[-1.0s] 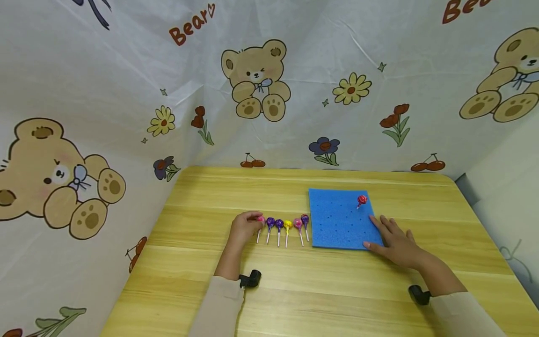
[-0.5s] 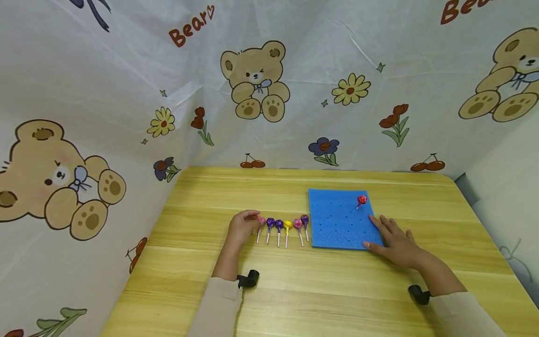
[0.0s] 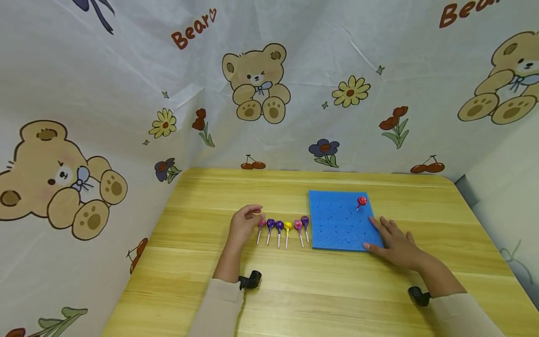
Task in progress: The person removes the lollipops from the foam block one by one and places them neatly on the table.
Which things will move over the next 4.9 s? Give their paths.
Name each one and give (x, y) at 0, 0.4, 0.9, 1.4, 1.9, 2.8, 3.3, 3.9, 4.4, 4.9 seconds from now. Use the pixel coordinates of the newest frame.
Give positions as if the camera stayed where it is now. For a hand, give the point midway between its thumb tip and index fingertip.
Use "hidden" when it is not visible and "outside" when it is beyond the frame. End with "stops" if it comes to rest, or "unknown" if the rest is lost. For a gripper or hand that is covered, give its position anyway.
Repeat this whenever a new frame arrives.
left hand: (266, 212) (274, 209) (292, 208) (311, 208) (334, 207) (360, 203) (369, 197) (371, 202) (371, 201) (371, 196)

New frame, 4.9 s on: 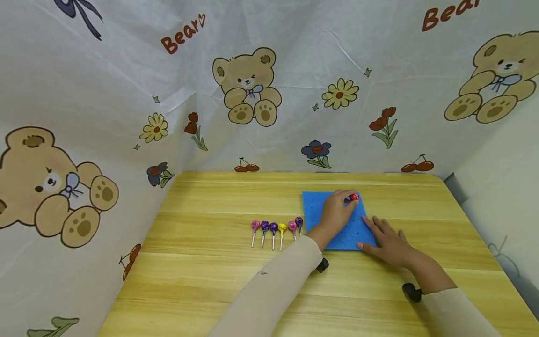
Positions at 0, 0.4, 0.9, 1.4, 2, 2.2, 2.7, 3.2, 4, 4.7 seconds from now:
red lollipop: (354, 198) (351, 196) (338, 197) (329, 201) (310, 211) (302, 211) (276, 207) (249, 206) (244, 220) hidden
left hand: (362, 196) (359, 194) (346, 194) (337, 199) (319, 208) (310, 210) (283, 206) (257, 205) (249, 219) unknown

